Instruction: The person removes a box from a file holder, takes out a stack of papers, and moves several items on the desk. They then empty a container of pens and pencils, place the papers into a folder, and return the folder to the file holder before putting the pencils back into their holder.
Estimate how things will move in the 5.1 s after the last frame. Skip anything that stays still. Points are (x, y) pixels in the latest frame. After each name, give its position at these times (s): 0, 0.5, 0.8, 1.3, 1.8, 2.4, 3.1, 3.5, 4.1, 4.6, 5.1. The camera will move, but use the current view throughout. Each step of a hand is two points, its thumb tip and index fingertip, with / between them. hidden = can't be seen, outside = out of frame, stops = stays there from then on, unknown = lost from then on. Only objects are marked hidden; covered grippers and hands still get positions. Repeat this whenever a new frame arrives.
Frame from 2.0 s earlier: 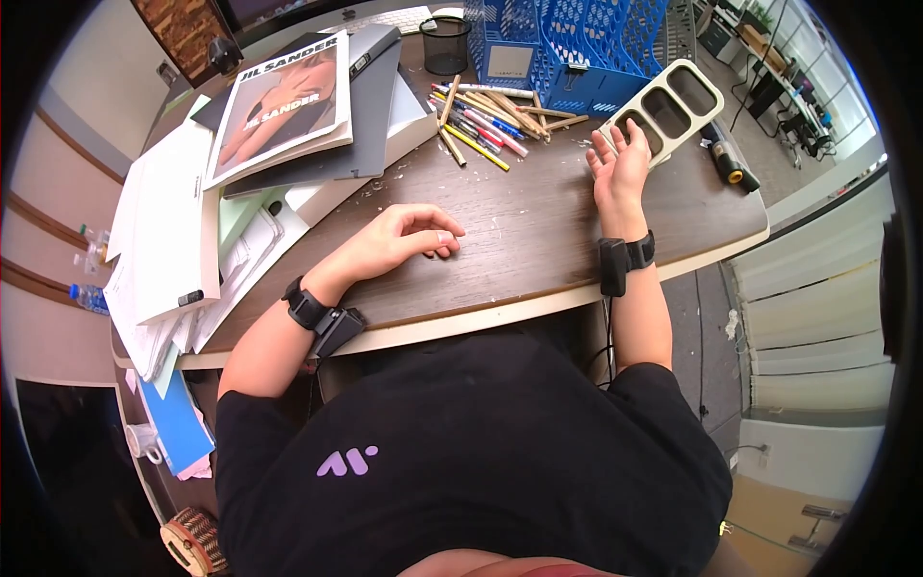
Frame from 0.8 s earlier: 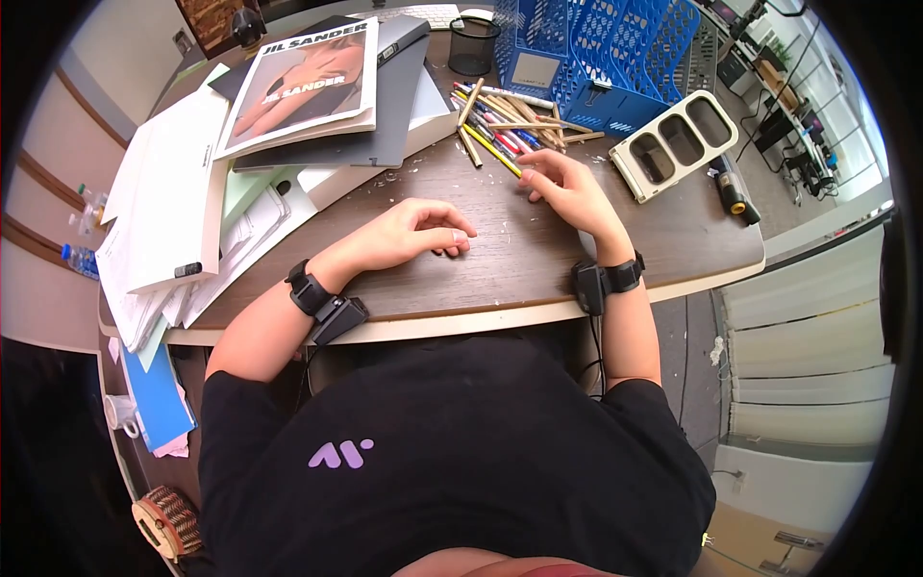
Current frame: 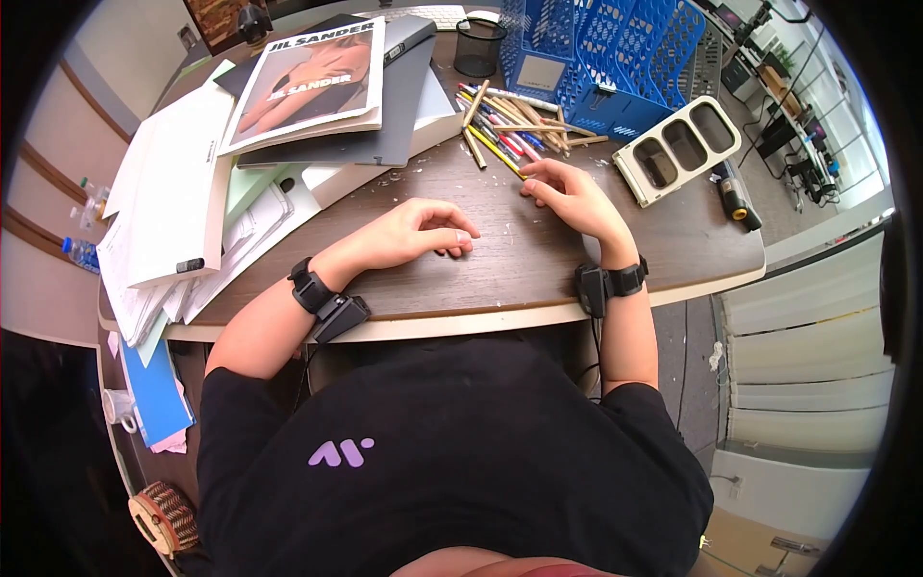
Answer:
Jil Sander magazine: (309, 84) (309, 84) (309, 84) (309, 84) (307, 82) (362, 11) hidden (774, 24) (727, 38) (693, 56) (693, 56)
left hand: (465, 238)/(476, 239) (465, 239)/(475, 238) (466, 238)/(475, 238) (464, 239)/(472, 240) (463, 239)/(468, 243) (458, 232)/(467, 228) (455, 224)/(469, 221) (462, 220)/(471, 222) (456, 216)/(469, 218) (454, 218)/(465, 220) (454, 210)/(462, 218)
right hand: (529, 184)/(523, 176) (528, 185)/(524, 177) (528, 185)/(523, 176) (459, 129)/(455, 114) (350, 63)/(393, 34) outside outside (784, 72)/(783, 90) (735, 76)/(733, 93) (719, 81)/(713, 80) (444, 9)/(447, 19)

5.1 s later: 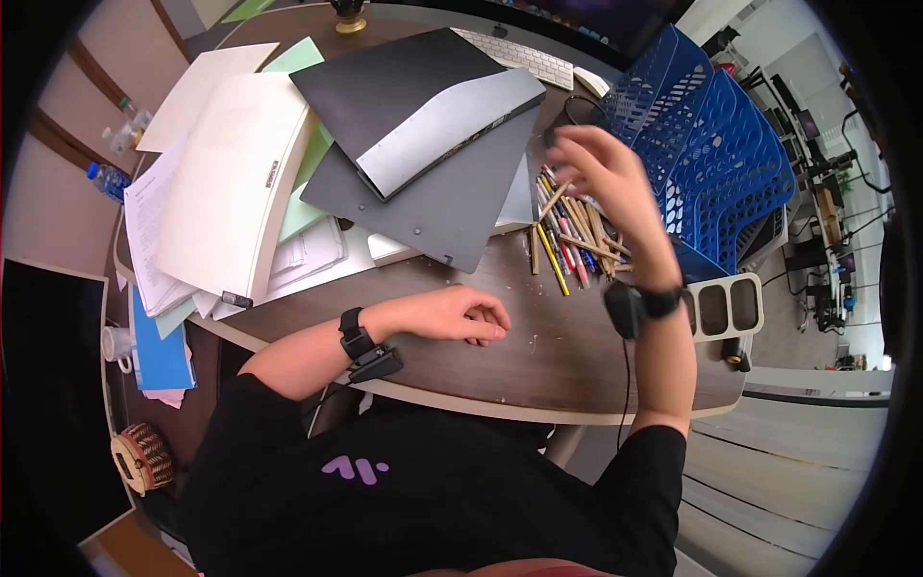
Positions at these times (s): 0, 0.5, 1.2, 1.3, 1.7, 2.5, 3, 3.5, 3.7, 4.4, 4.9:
black folder with silver flap: (417, 105) (407, 103) (403, 102) (403, 103) (431, 105) hidden (826, 236) (787, 252) stops
dark gray clipboard folder: (440, 190) (440, 190) (440, 190) (440, 190) (440, 190) (440, 190) (440, 190) (440, 190) (440, 190) (430, 152) (439, 144)
right hand: (575, 140)/(569, 135) (474, 101)/(537, 89) (471, 89)/(536, 79) (471, 92)/(537, 76) (493, 60)/(529, 58) unknown

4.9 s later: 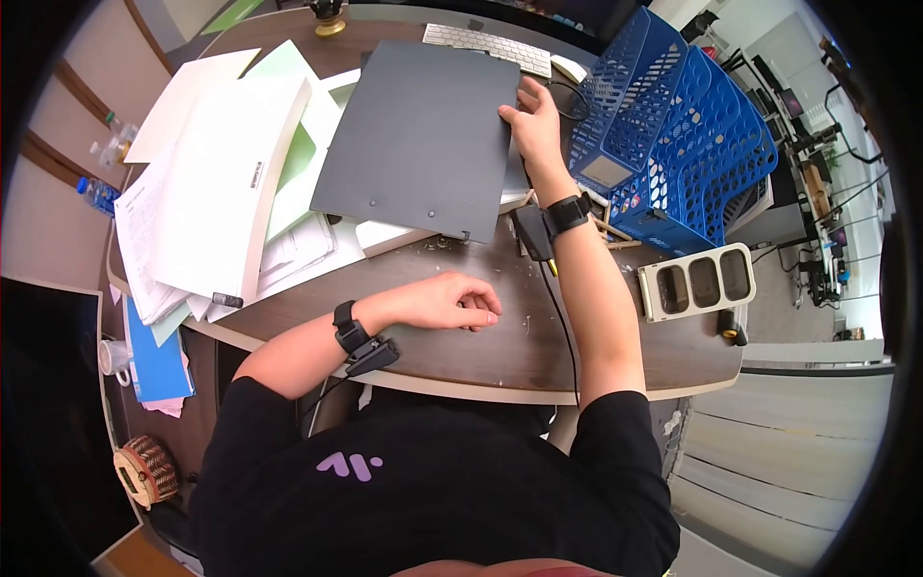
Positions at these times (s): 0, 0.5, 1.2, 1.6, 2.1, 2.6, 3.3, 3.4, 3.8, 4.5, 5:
dark gray clipboard folder: (423, 136) (411, 155) (439, 192) (408, 242) (429, 215) (728, 174) (783, 187) (773, 189) (758, 190) stops
blue-gray clipboard: (515, 176) (515, 176) (515, 176) (515, 176) (515, 176) (515, 176) (515, 176) (515, 176) (515, 176) (444, 123) (458, 114)
left hand: (489, 319)/(492, 315) (496, 315)/(497, 315) (450, 238)/(499, 255) (405, 226)/(478, 243) (400, 223)/(482, 248) (460, 243)/(514, 291) (474, 278)/(513, 312) (473, 278)/(510, 313) (474, 278)/(508, 312) (478, 289)/(507, 315) (483, 292)/(510, 318)
right hand: (500, 107)/(524, 81) (501, 97)/(496, 86) (569, 257)/(609, 244) (512, 320)/(498, 311) (553, 238)/(538, 214) (763, 255)/(761, 234) (771, 225)/(774, 227) (765, 219)/(766, 224) (786, 223)/(799, 222) (486, 105)/(506, 70) (515, 70)/(509, 67)

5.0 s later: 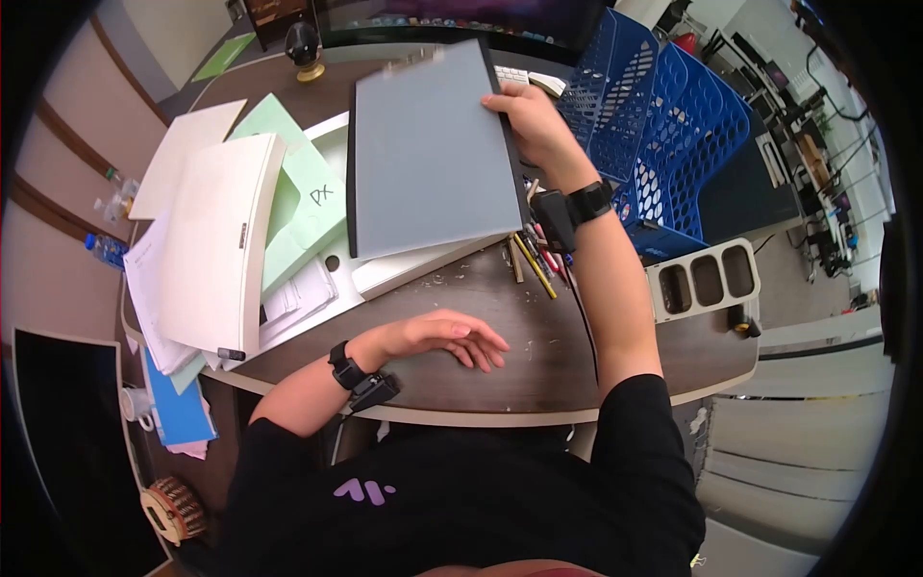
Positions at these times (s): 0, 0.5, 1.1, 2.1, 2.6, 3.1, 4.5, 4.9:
blue-gray clipboard: (436, 151) (729, 130) (755, 179) (754, 193) stops
left hand: (470, 330)/(504, 349) (478, 340)/(505, 352) (481, 351)/(507, 360) (478, 316)/(496, 323) (476, 323)/(492, 321) (470, 323)/(483, 320) (481, 323)/(489, 318) (481, 324)/(491, 317)
right hand: (484, 99)/(479, 97) (744, 160)/(745, 150) (754, 208)/(755, 214) (514, 305)/(494, 294) (504, 313)/(487, 299) (508, 305)/(490, 292) (513, 307)/(497, 294) (516, 309)/(499, 294)

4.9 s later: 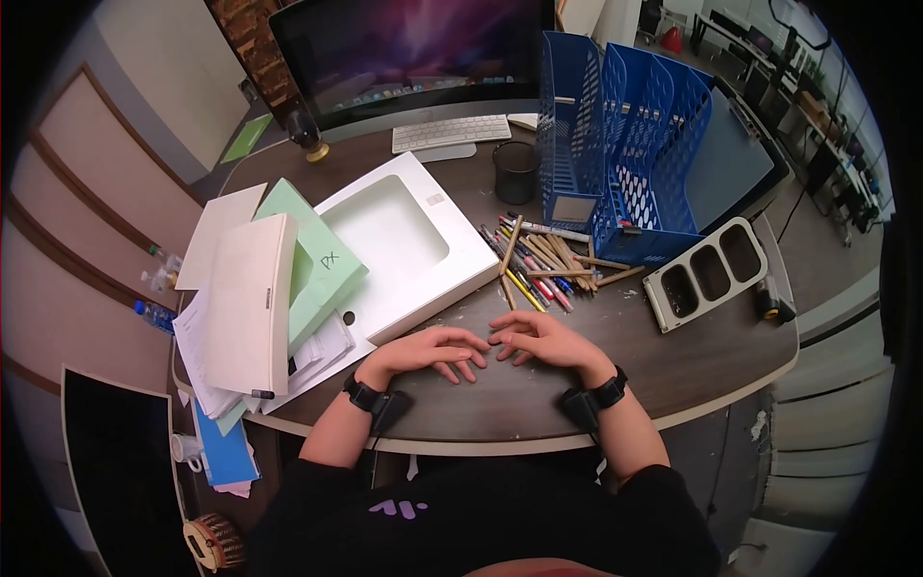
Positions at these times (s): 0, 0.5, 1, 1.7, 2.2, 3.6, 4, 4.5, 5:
cream file folder: (248, 304) (248, 304) (248, 304) (248, 304) (248, 304) (429, 84) (778, 104) (744, 134) (766, 144)
right hand: (505, 338)/(493, 327) (503, 337)/(492, 327) (499, 334)/(490, 327) (502, 337)/(492, 328) (492, 312)/(485, 303) (634, 37)/(616, 27) (796, 188)/(836, 190) (757, 213)/(793, 224) (764, 234)/(795, 243)

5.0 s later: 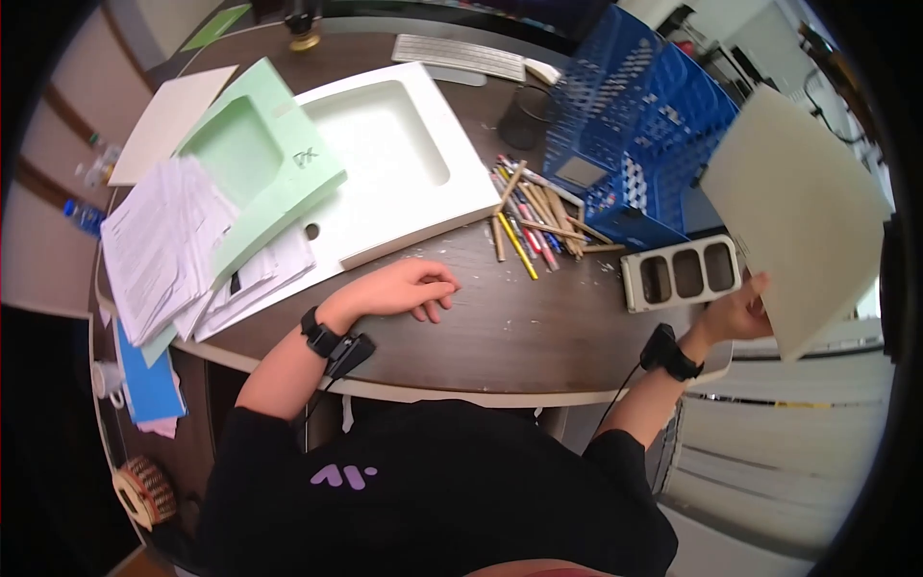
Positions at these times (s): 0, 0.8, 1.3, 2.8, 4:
cream file folder: (798, 209) (711, 169) stops
stack of printed papers: (163, 245) (163, 245) (163, 245) (151, 260) (366, 175)
left hand: (448, 288)/(456, 290) (449, 288)/(455, 291) (156, 253)/(152, 246) (124, 293)/(130, 282) (324, 283)/(312, 243)
right hand: (767, 271)/(785, 288) (647, 234)/(652, 217) (482, 295)/(471, 285) (167, 222)/(174, 218) (467, 252)/(464, 230)

